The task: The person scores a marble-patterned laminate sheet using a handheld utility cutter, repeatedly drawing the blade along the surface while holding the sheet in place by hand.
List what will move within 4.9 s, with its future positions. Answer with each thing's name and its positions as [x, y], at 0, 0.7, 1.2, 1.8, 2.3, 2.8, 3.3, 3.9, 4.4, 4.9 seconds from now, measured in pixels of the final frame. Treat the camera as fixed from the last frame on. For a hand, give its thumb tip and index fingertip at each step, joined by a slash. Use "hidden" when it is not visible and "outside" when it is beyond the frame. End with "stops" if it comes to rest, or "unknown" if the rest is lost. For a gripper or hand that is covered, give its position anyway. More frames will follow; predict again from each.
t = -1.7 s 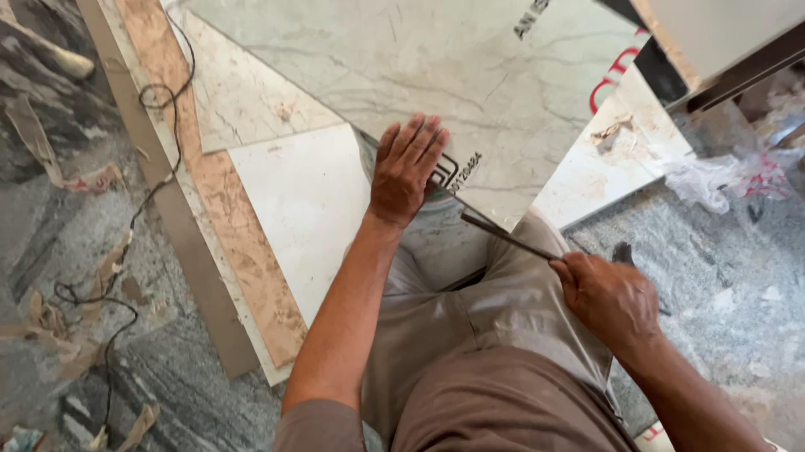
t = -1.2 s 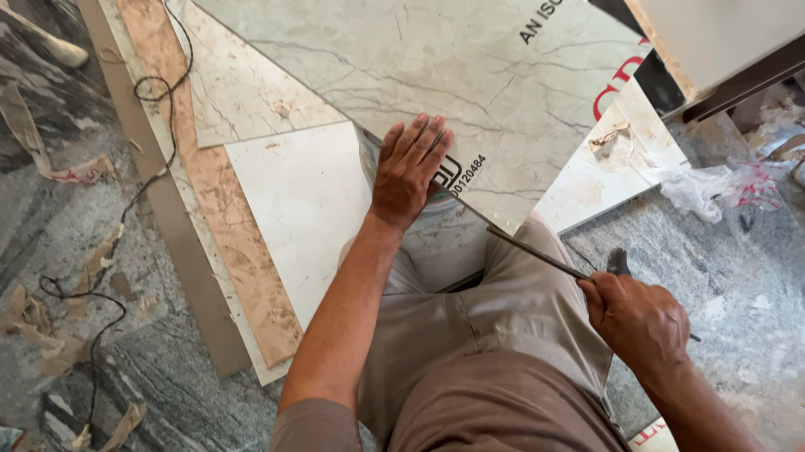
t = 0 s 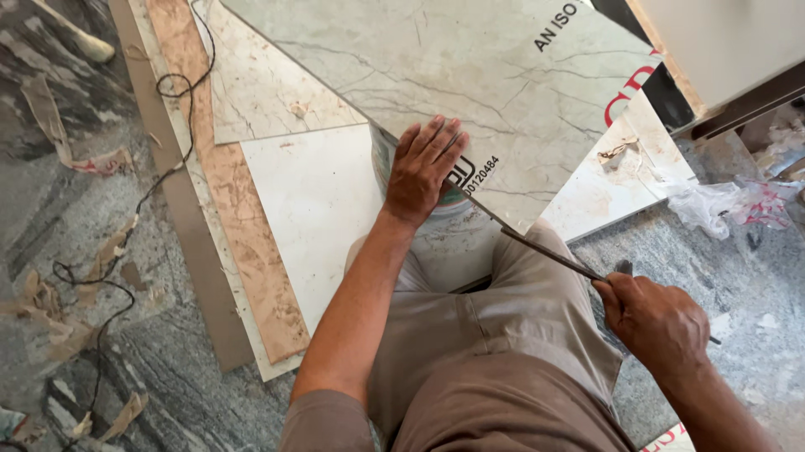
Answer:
marble-patterned laminate sheet: [434, 45] [434, 38] [432, 37] [429, 36] [436, 36] [434, 31] [430, 26] [436, 21] [444, 17] [444, 19]
flat metal hand file: [600, 279] [592, 273] [597, 279] [574, 267] [568, 263] [568, 262] [574, 262] [547, 246] [577, 261] [592, 256]
left hand: [456, 161]/[464, 134] [458, 154]/[466, 128] [453, 153]/[463, 131] [457, 152]/[466, 128] [457, 152]/[467, 130] [461, 152]/[467, 126] [461, 149]/[466, 123] [459, 151]/[465, 125] [458, 150]/[472, 126] [381, 88]/[331, 44]
right hand: [593, 286]/[614, 291] [586, 283]/[605, 291] [584, 291]/[601, 294] [564, 272]/[582, 275] [559, 270]/[576, 274] [560, 268]/[579, 274] [566, 268]/[587, 271] [542, 257]/[561, 258] [567, 269]/[588, 273] unknown

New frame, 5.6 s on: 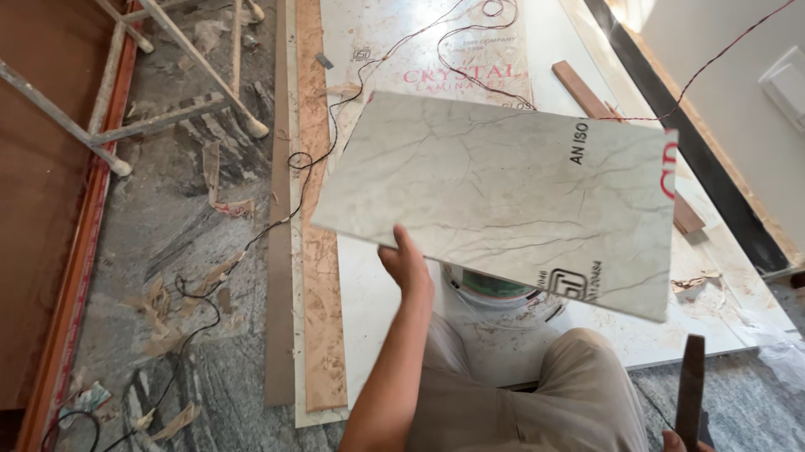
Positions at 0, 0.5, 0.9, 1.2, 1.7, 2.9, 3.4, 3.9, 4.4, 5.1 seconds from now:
marble-patterned laminate sheet: [501, 191] [496, 192] [524, 185] [557, 164] [574, 163] [581, 172] [594, 167] [609, 172] [620, 169] [630, 155]
flat metal hand file: [689, 404] [690, 384] [684, 382] [663, 404] [614, 402] [623, 376] [614, 383] [620, 398] [648, 381] [622, 375]
left hand: [401, 224]/[405, 234] [347, 213]/[323, 213] [411, 266]/[398, 271] [514, 291]/[521, 299] [593, 373]/[586, 329] [586, 297]/[612, 274] [590, 292]/[615, 270] [592, 290]/[620, 267] [587, 291]/[619, 268] [595, 288]/[624, 266]
right hand: [667, 398]/[672, 406] [664, 402]/[665, 406] [666, 413]/[660, 406] [664, 420]/[660, 392] [606, 441]/[617, 407] [611, 401]/[629, 370] [602, 415]/[620, 384] [607, 425]/[628, 389] [627, 405]/[648, 374] [612, 407]/[630, 368]

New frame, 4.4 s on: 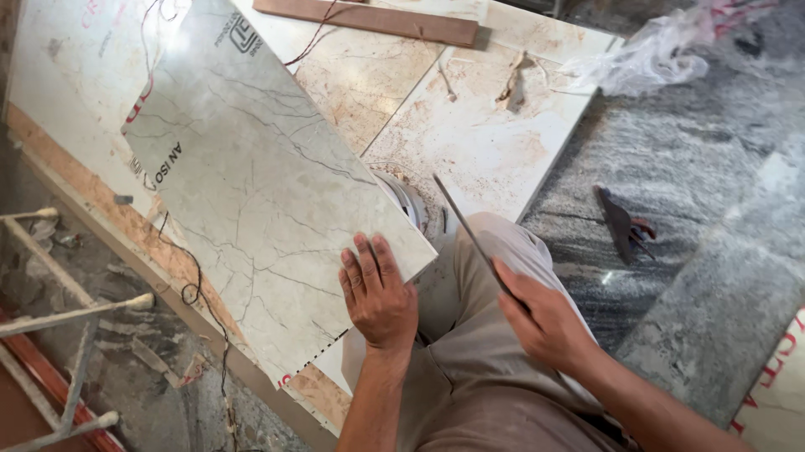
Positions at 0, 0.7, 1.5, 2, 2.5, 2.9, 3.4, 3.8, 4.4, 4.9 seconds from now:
marble-patterned laminate sheet: [272, 188] [261, 174] [267, 174] [267, 172] [265, 177] [264, 173] [261, 179] [260, 171] [266, 178] [264, 183]
flat metal hand file: [492, 266] [471, 291] [444, 263] [449, 269] [455, 280] [453, 282] [478, 260] [455, 282] [445, 267] [459, 244]
right hand: [497, 305]/[488, 261] [487, 324]/[470, 278] [464, 308]/[450, 259] [462, 313]/[450, 268] [470, 322]/[457, 273] [469, 326]/[454, 275] [482, 300]/[472, 253] [470, 326]/[456, 276] [459, 303]/[445, 261] [460, 265]/[451, 225]

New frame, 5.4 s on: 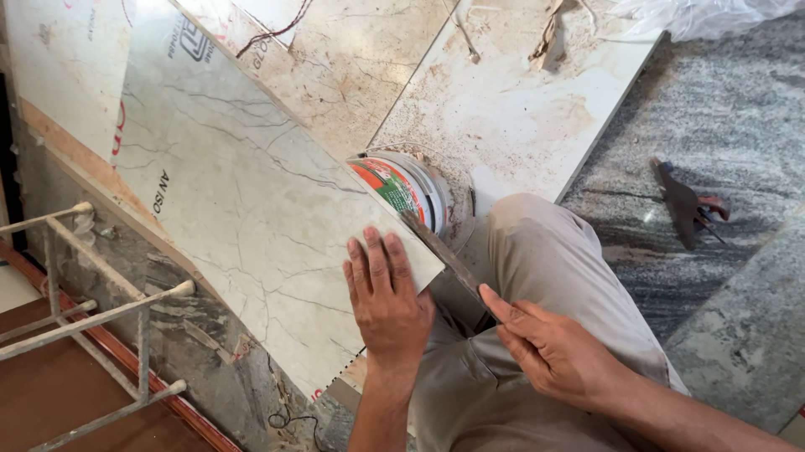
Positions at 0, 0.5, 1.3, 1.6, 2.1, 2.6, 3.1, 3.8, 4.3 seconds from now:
flat metal hand file: [482, 296] [481, 280] [446, 259] [464, 274] [487, 300] [487, 298] [493, 288] [579, 255] [530, 273]
left hand: [408, 279]/[388, 230] [405, 278]/[388, 233] [406, 283]/[397, 238] [410, 280]/[398, 235] [415, 282]/[402, 241] [419, 285]/[404, 242] [420, 278]/[408, 238] [447, 260]/[446, 249] [453, 284]/[427, 221]
right hand: [502, 333]/[478, 283] [503, 321]/[483, 275] [471, 295]/[455, 256] [489, 315]/[471, 275] [515, 332]/[497, 293] [509, 327]/[489, 284] [524, 328]/[504, 283] [586, 280]/[577, 244] [550, 306]/[535, 269]

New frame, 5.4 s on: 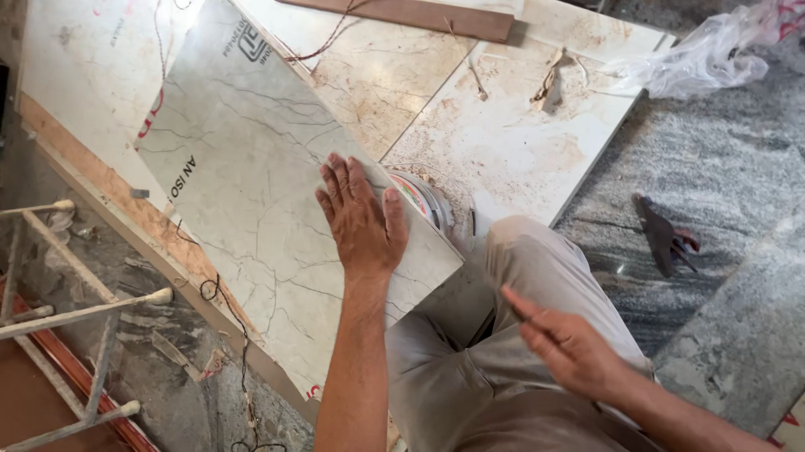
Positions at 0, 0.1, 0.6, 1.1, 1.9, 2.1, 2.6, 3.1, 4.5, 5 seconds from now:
marble-patterned laminate sheet: [287, 191] [286, 190] [289, 193] [273, 223] [285, 205] [296, 205] [297, 206] [302, 209] [312, 193] [314, 192]
flat metal hand file: [503, 295] [497, 293] [495, 277] [550, 264] [582, 250] [588, 252] [564, 285] [536, 333] [530, 299] [538, 302]
left hand: [392, 189]/[349, 160] [393, 189]/[349, 161] [398, 192]/[358, 164] [453, 261]/[455, 255] [277, 301]/[232, 326] [309, 304]/[303, 317] [327, 285]/[321, 318] [361, 271]/[356, 291] [323, 209]/[266, 201] [324, 207]/[267, 199]
right hand: [523, 325]/[515, 304] [513, 325]/[502, 303] [527, 313]/[507, 275] [567, 289]/[553, 254] [594, 270]/[587, 243] [594, 272]/[584, 256] [579, 296]/[577, 281] [534, 346]/[536, 329] [526, 307]/[536, 297] [534, 311]/[547, 299]

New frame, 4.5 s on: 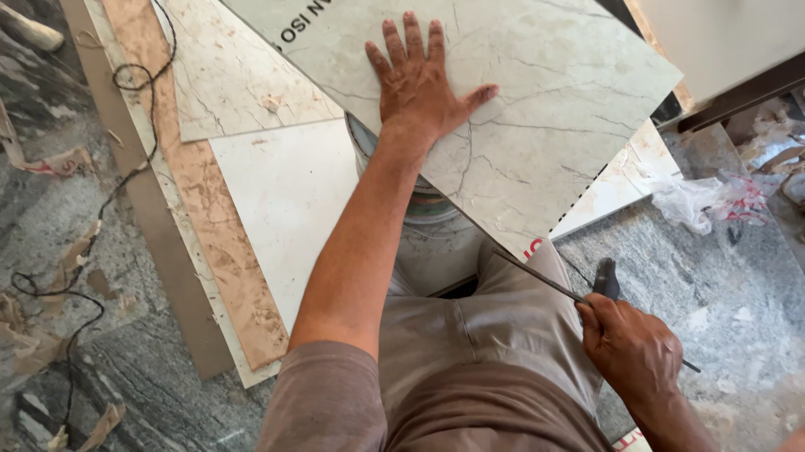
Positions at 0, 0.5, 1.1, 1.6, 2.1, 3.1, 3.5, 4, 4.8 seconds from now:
marble-patterned laminate sheet: [453, 60] [456, 61] [458, 62] [458, 56] [459, 55] [454, 61] [460, 65] [460, 64] [551, 77]
flat metal hand file: [585, 303] [590, 309] [591, 313] [566, 309] [587, 306] [549, 311] [522, 278] [519, 278] [562, 355]
left hand: [495, 89]/[431, 19] [498, 88]/[435, 19] [502, 89]/[436, 20] [503, 90]/[443, 15] [505, 90]/[444, 16] [506, 95]/[447, 16] [506, 98]/[451, 18] [509, 99]/[454, 17] [543, 296]/[551, 244]
right hand: [579, 305]/[591, 304] [583, 313]/[596, 311] [585, 317]/[594, 313] [561, 309]/[571, 309] [576, 307]/[586, 305] [541, 315]/[556, 311] [520, 292]/[537, 294] [525, 298]/[541, 299] [565, 362]/[566, 353]

